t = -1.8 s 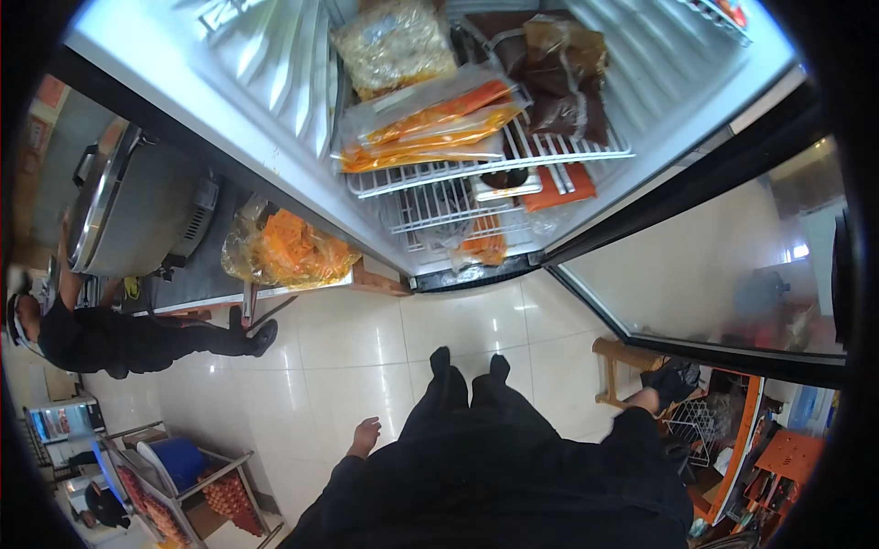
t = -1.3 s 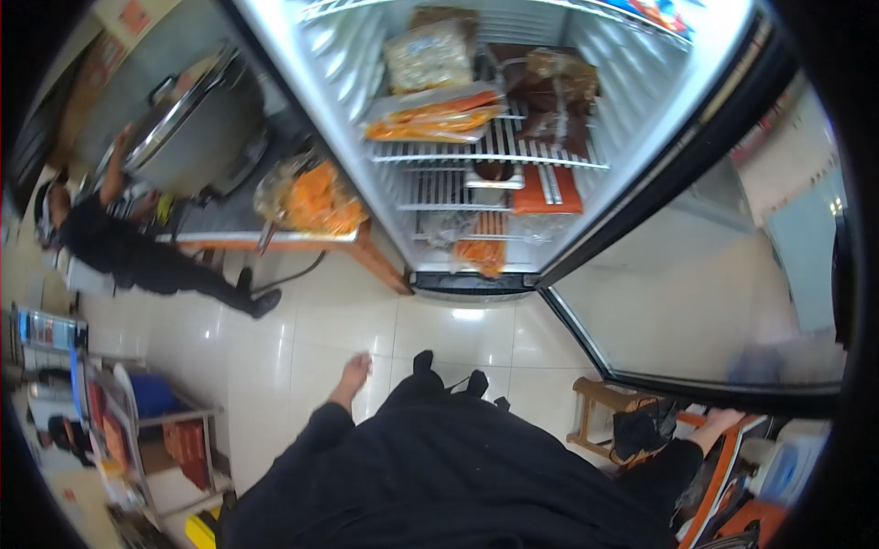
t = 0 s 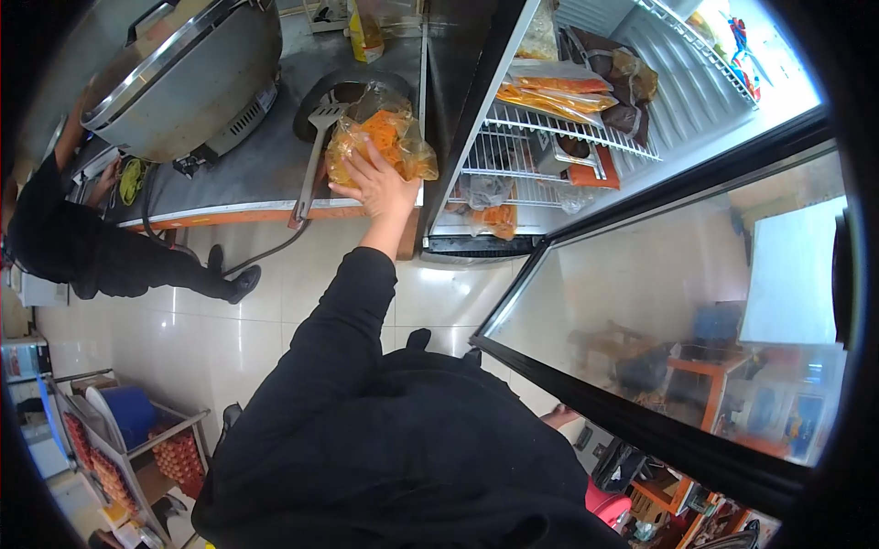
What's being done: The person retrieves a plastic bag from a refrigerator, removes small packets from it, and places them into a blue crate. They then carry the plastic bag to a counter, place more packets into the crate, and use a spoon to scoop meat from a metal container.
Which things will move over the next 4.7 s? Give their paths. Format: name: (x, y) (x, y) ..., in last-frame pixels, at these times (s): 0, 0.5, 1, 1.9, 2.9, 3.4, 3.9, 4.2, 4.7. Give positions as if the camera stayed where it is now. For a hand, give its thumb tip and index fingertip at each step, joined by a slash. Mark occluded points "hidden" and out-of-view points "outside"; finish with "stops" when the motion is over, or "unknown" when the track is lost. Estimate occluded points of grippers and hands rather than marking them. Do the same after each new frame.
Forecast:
clear oily plastic bag: (382, 145) (376, 146) (377, 142) (515, 258) outside outside outside outside outside
glass refrigerator door: (680, 316) (625, 131) (625, 131) (625, 131) hidden hidden hidden hidden hidden
left hand: (419, 177)/(361, 142) (395, 164)/(369, 140) (361, 165)/(353, 150) (497, 253)/(497, 236) outside outside outside outside outside
right hand: (572, 401)/(585, 399) (551, 375)/(575, 364) (545, 362)/(569, 348) (564, 438)/(583, 440) outside (409, 545)/(406, 543) outside outside outside

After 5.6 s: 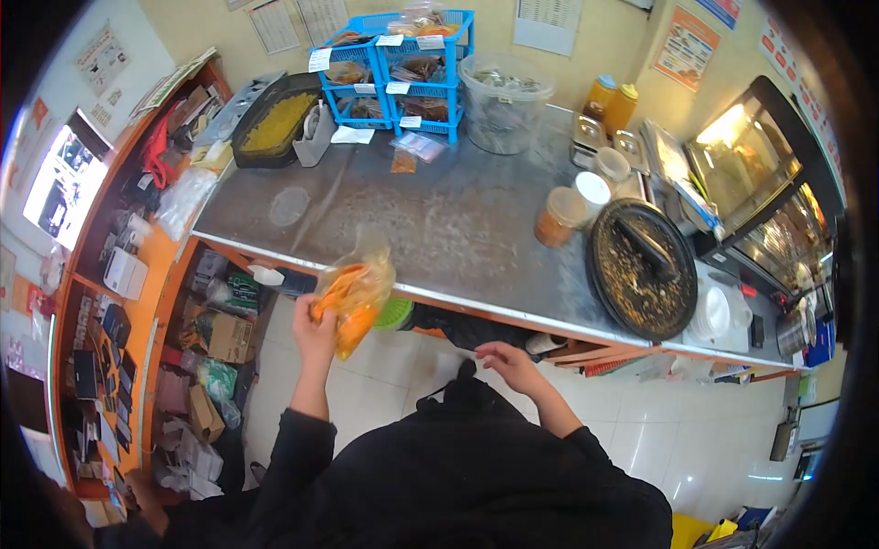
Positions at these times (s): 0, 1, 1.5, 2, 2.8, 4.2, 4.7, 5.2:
clear oily plastic bag: (354, 296) (357, 223) stops
small bunch of orange packets: hidden (439, 38) (440, 38) (425, 27) stops
left hand: (326, 311)/(321, 299) (293, 202)/(283, 191) (290, 201)/(283, 192) (291, 201)/(285, 190) (286, 207)/(280, 193) (334, 192)/(336, 191) (333, 184)/(339, 184) (316, 178)/(346, 185)
right hand: (487, 355)/(479, 349) (428, 25)/(450, 28) (422, 32)/(443, 36) (427, 34)/(425, 21) (408, 4)/(417, 4) (389, 194)/(389, 187) (377, 167)/(375, 171) (367, 179)/(370, 186)

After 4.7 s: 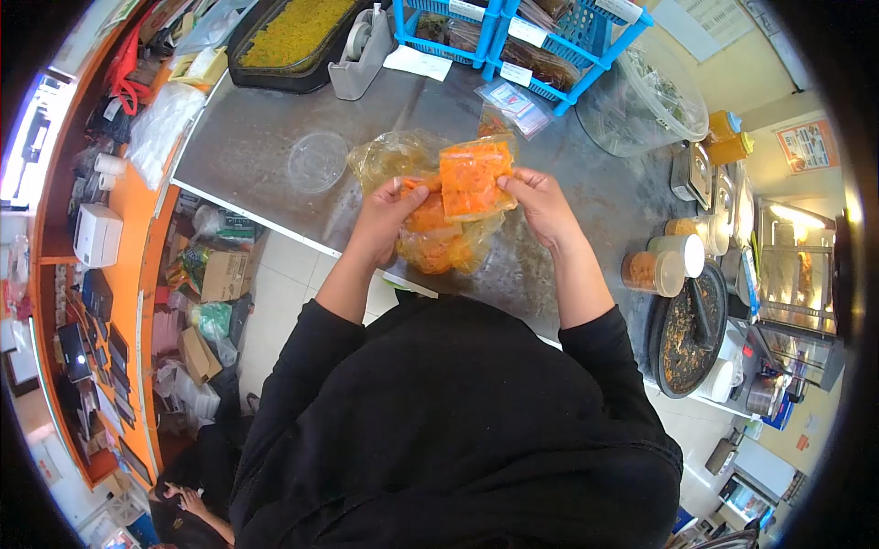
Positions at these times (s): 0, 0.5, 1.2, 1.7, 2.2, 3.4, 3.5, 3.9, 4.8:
stack of orange sauce packets: (464, 185) (450, 197) (436, 218) (368, 231) (370, 224) (380, 203) (378, 206) (380, 223) (374, 223)
left hand: (421, 187)/(428, 183) (392, 171)/(431, 175) (422, 203)/(430, 195) (364, 221)/(371, 213) (363, 213)/(371, 206) (378, 199)/(382, 184) (373, 199)/(377, 185) (371, 211)/(378, 200) (344, 206)/(367, 199)
right hand: (500, 179)/(489, 177) (480, 194)/(478, 198) (484, 178)/(484, 179) (438, 198)/(460, 180) (459, 180)/(469, 178) (434, 188)/(453, 201) (438, 182)/(451, 191) (412, 167)/(420, 162) (443, 203)/(453, 198)

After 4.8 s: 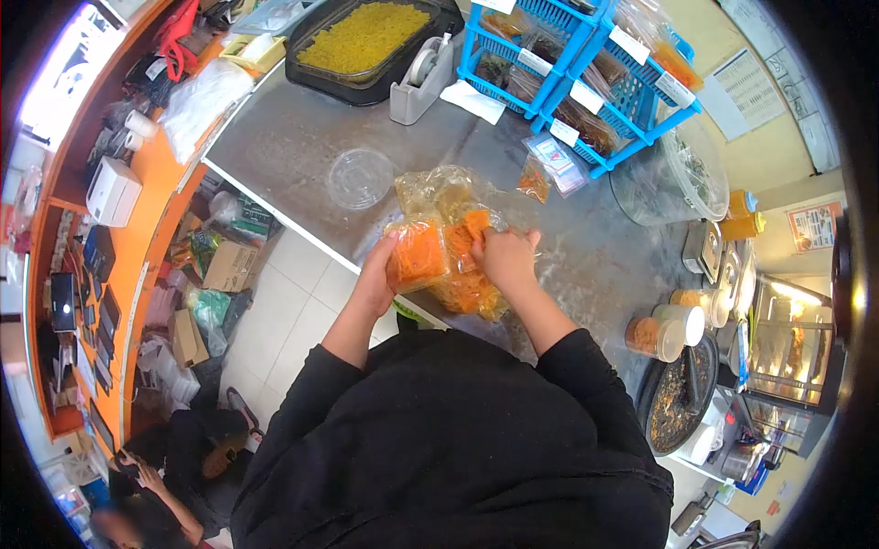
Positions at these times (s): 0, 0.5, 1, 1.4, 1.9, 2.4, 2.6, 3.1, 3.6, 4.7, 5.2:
stack of orange sauce packets: (416, 254) (411, 252) (388, 252) (439, 250) (505, 260) (537, 277) (530, 272) (645, 197) (744, 54) (680, 37) (692, 44)
left hand: (392, 232)/(412, 229) (401, 243)/(406, 231) (378, 245)/(382, 231) (434, 246)/(436, 231) (515, 260)/(509, 241) (541, 272)/(529, 247) (531, 260)/(519, 235) (646, 202)/(626, 151) (690, 36)/(692, 28) (643, 26)/(650, 23) (620, 4)/outside
right hand: (480, 246)/(489, 243) (460, 257)/(445, 232) (470, 259)/(486, 251) (541, 244)/(528, 241) (565, 270)/(565, 256) (569, 272)/(557, 253) (559, 284)/(546, 260) (637, 224)/(631, 184) (726, 53)/(726, 49) (670, 43)/(678, 23) (730, 62)/(736, 55)

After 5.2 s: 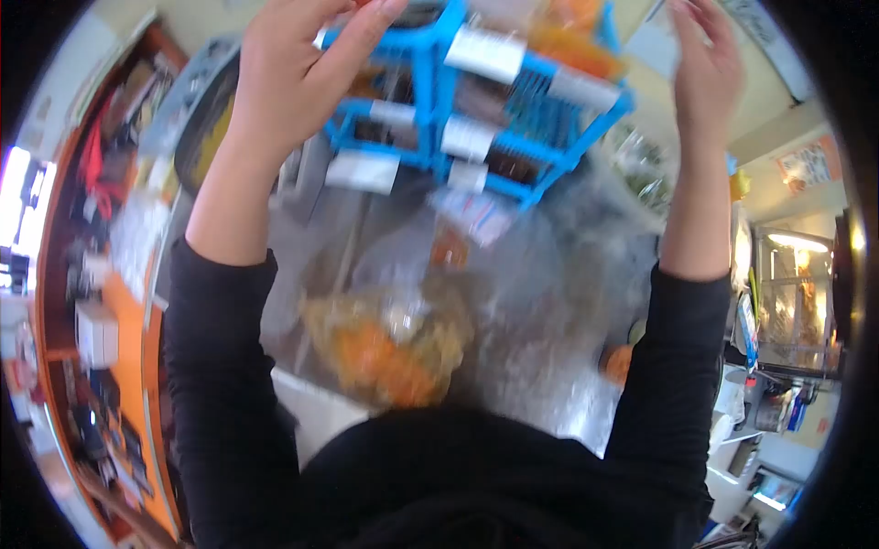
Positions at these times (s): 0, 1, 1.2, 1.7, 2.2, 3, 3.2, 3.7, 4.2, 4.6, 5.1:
clear oily plastic bag: (387, 343) (363, 371) (356, 388) (345, 481) stops
stack of orange sauce packets: hidden hidden hidden (404, 352) (350, 386) (330, 386) (340, 379) (391, 396) (346, 377) (337, 374) (327, 378)
left hand: (396, 14)/(402, 2) (335, 363)/(338, 354) (326, 362)/(339, 355) (316, 369)/(293, 359) (343, 392)/(348, 379) (322, 387)/(330, 372) (331, 384)/(340, 368) (358, 398)/(388, 375) (338, 380)/(349, 363) (326, 376)/(337, 358) (318, 379)/(322, 360)
right hand: (664, 10)/outside (371, 386)/(382, 357) (377, 373)/(386, 349) (398, 371)/(405, 357) (402, 364)/(406, 344) (417, 372)/(425, 366) (437, 351)/(445, 346) (406, 376)/(408, 365) (425, 376)/(436, 357) (395, 353)/(410, 334) (388, 350)/(396, 331)

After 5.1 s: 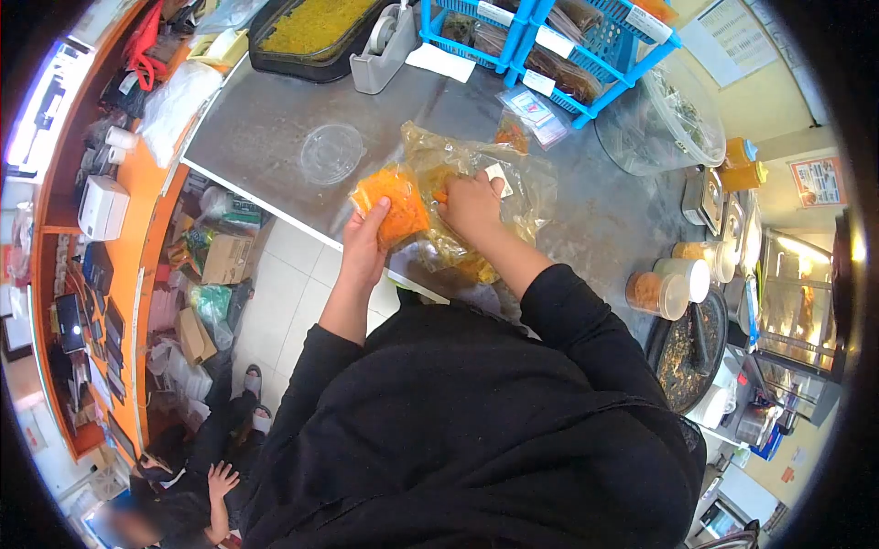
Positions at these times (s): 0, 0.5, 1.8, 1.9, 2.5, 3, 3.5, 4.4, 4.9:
clear oily plastic bag: (470, 203) (470, 203) (470, 203) (470, 203) (470, 203) (470, 203) (470, 203) (470, 203) (500, 194)
stack of orange sauce packets: (391, 205) (418, 202) (445, 219) (438, 222) (445, 203) (500, 205) (575, 163) outside hidden
left hand: (383, 201)/(389, 187) (417, 199)/(419, 188) (457, 219)/(451, 203) (449, 221)/(443, 205) (454, 208)/(448, 190) (496, 205)/(492, 187) (522, 144)/(524, 135) (404, 173)/(399, 133) (466, 246)/(443, 179)
right hand: (444, 211)/(455, 194) (489, 214)/(505, 203) (506, 185)/(500, 184) (515, 201)/(512, 202) (498, 269)/(506, 241) (517, 219)/(512, 197) (595, 153)/(576, 136) (693, 20)/(698, 23) (513, 276)/(532, 235)

